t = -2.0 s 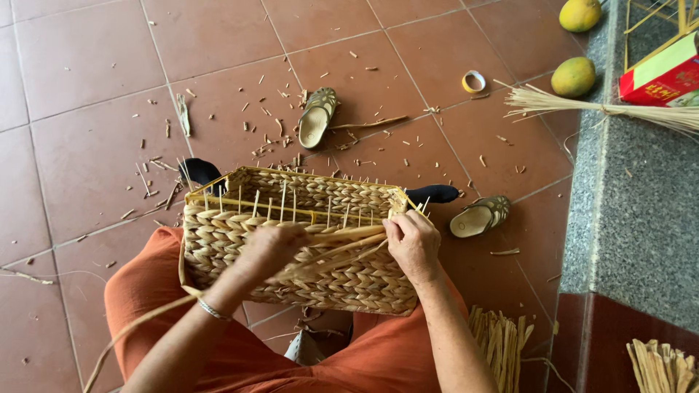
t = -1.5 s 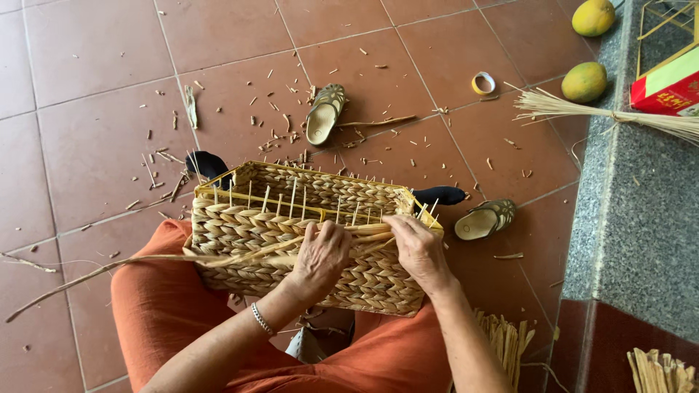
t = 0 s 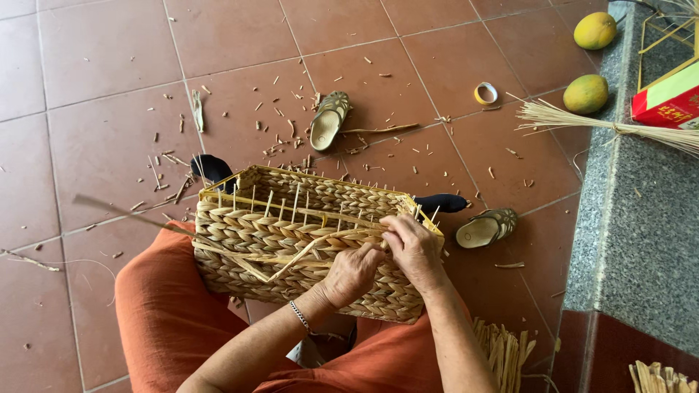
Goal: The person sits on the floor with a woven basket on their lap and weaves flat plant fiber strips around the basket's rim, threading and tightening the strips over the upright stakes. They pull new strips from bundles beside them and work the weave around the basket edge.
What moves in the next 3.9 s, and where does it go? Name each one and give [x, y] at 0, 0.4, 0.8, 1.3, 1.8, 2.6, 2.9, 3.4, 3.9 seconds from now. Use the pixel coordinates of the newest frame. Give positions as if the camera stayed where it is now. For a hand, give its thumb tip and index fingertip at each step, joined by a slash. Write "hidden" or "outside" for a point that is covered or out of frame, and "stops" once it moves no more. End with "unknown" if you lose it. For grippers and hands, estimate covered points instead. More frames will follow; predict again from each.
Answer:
long tan fiber strip: [213, 245] [213, 244] [219, 256] [286, 224] [266, 239] hidden hidden hidden hidden
pale flat fiber strip: [289, 264] [282, 267] [268, 263] [309, 261] [256, 225] [271, 245] [264, 260] [239, 272] [268, 271]
left hand: [372, 261]/[378, 257] [352, 243]/[362, 218] [346, 252]/[351, 238] [240, 222]/[226, 218] [321, 251]/[327, 239] [371, 221]/[371, 218] [366, 251]/[367, 249] [304, 237]/[313, 229] [225, 230]/[207, 233]
right hand: [386, 233]/[385, 223] [384, 240]/[383, 232] [386, 230]/[389, 230] [382, 227]/[376, 228] [381, 223]/[374, 217] [389, 230]/[386, 220] [373, 227]/[373, 223] [371, 227]/[372, 229] [376, 225]/[378, 227]

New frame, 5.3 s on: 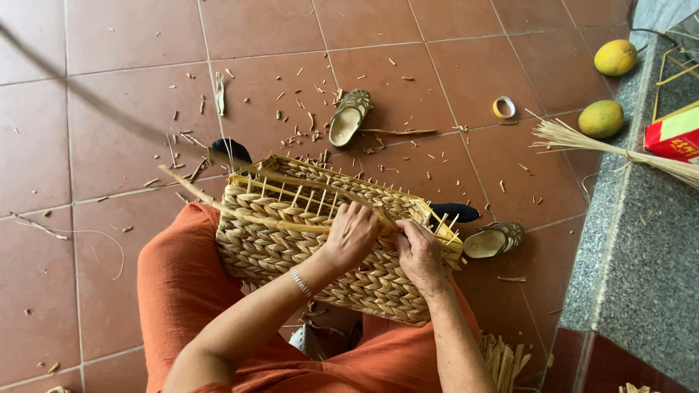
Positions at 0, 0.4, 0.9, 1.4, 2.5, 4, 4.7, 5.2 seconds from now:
long tan fiber strip: [180, 144] [226, 138] [223, 187] [234, 245] [257, 230] [271, 273] [162, 220] [364, 168]
pale flat fiber strip: [273, 224] [268, 251] [249, 256] [250, 256] [291, 187] [299, 214] [287, 222] [260, 224]
left hand: [373, 227]/[377, 217] [378, 239]/[378, 234] [356, 239]/[353, 212] [340, 235]/[327, 238] [345, 243]/[358, 231] [288, 214]/[284, 207] [228, 233]/[243, 225] [338, 241]/[351, 225]
right hand: [396, 234]/[396, 226] [393, 231]/[395, 225] [377, 240]/[381, 233] [380, 224]/[387, 229] [372, 228]/[372, 224] [369, 216]/[377, 212] [355, 231]/[355, 225] [366, 234]/[367, 231]

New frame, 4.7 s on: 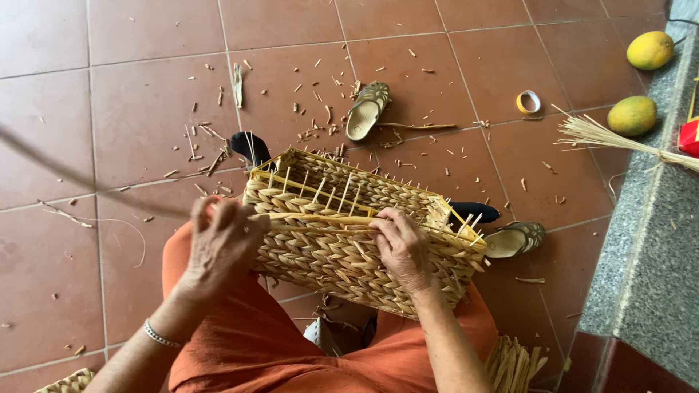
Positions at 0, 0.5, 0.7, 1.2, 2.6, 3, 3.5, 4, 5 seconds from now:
woven rectangular basket: [358, 237] [357, 230] [358, 227] [359, 225] [363, 219] [361, 224] [360, 232] [362, 230] [358, 236]
long tan fiber strip: [186, 214] [386, 166] [404, 181] [410, 235] [351, 197] [350, 214] [358, 222] hidden hidden
pale flat fiber strip: [306, 217] [279, 220] [283, 222] [298, 231] [316, 265] [312, 270] [307, 272] [305, 264] [295, 250]
left hand: [249, 229]/[264, 221] [357, 239]/[371, 224] [367, 253]/[384, 229] [364, 184]/[375, 182] [336, 163]/[328, 147] [361, 231]/[384, 240] [367, 233]/[381, 236] [355, 221]/[361, 223] [347, 218]/[339, 216]
right hand: [374, 229]/[374, 223] [386, 233]/[388, 230] [387, 238]/[386, 233] [373, 245]/[376, 236] [380, 233]/[384, 226] [374, 234]/[384, 222] [362, 237]/[377, 232] [416, 254]/[418, 246] [430, 296]/[432, 287]

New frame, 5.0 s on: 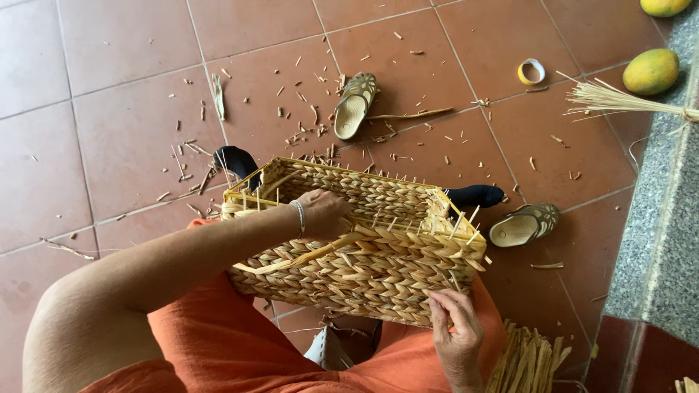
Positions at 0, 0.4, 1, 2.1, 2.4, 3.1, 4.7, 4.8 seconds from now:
woven rectangular basket: [352, 243] [352, 246] [351, 244] [337, 247] [342, 247] [332, 245] [374, 266] [374, 266]
pale flat fiber strip: [289, 263] [267, 258] [223, 248] [288, 261] stops
tapered tan fiber strip: hidden hidden hidden hidden hidden hidden [420, 346] [376, 334]
left hand: [340, 224]/[332, 222] [326, 237]/[324, 230] [328, 258]/[323, 246] [215, 223]/[211, 205] [224, 228]/[222, 225] [226, 239]/[227, 234] [350, 335]/[364, 310] [368, 335]/[383, 317]
right hand: [433, 302]/[435, 293] [428, 303]/[429, 294] [363, 228]/[361, 208] [459, 249]/[462, 240] [470, 281]/[476, 271] [517, 296]/[513, 288] [440, 379]/[442, 371] [394, 367]/[396, 355]

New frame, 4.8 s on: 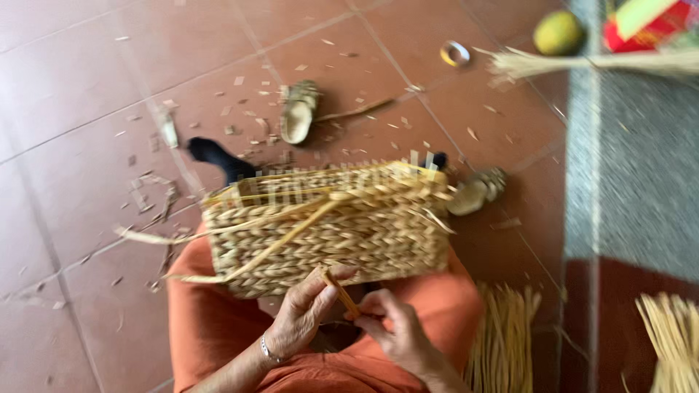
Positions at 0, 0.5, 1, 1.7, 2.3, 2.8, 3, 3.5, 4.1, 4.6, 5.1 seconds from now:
woven rectangular basket: [328, 229] [329, 219] [327, 213] [332, 213] [334, 213] [337, 214] [337, 211] [332, 208] [337, 210] [332, 210] [339, 209]
pale flat fiber strip: [262, 257] [268, 256] [232, 279] [305, 220] [254, 270] [238, 311] [226, 301] hidden hidden hidden hidden
tapered tan fiber strip: [341, 293] [109, 309] [215, 221] [219, 227] [212, 233] [202, 232] [202, 222] [193, 223] [238, 175] [231, 201] [202, 217]
left hand: [330, 291]/[343, 274] [32, 228]/[21, 201] [325, 214]/[317, 196] [321, 191]/[318, 173] [311, 210]/[320, 203] [255, 215]/[258, 203] [277, 230]/[278, 214] [272, 210]/[267, 202] [315, 187]/[311, 172] [311, 214]/[310, 213] [263, 211]/[267, 202]
right hand: [364, 320]/[364, 310] [332, 212]/[325, 201] [337, 214]/[328, 205] [336, 191]/[330, 182] [333, 192]/[323, 193] [325, 187]/[334, 181] [322, 180]/[323, 183] [315, 198]/[311, 191] [329, 190]/[324, 185] [320, 188]/[315, 183] [316, 188]/[320, 189]

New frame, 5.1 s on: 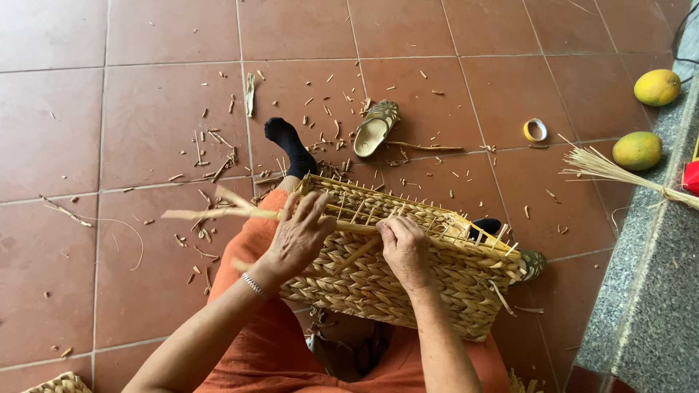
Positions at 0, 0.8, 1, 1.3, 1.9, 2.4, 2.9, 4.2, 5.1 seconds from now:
woven rectangular basket: [398, 258] [395, 256] [395, 256] [395, 256] [395, 255] [388, 260] [318, 257] [398, 265] [390, 248]
tapered tan fiber strip: [262, 213] [261, 221] [262, 223] [262, 230] [259, 243] [242, 247] [268, 243] [280, 247] [239, 241]
flat tan fiber strip: hidden hidden hidden hidden hidden hidden hidden [356, 289] [249, 203]
left hand: [322, 228]/[330, 223] [322, 236]/[332, 228] [336, 244]/[351, 230] [363, 221]/[365, 213] [344, 239]/[357, 218] [304, 226]/[293, 223] [237, 222]/[225, 224] [345, 283]/[356, 286] [342, 223]/[339, 215]
right hand: [378, 225]/[381, 226] [372, 233]/[370, 226] [375, 224]/[374, 221] [378, 227]/[380, 220] [368, 230]/[366, 226] [368, 231]/[374, 219] outside [376, 326]/[383, 321] [370, 229]/[373, 225]

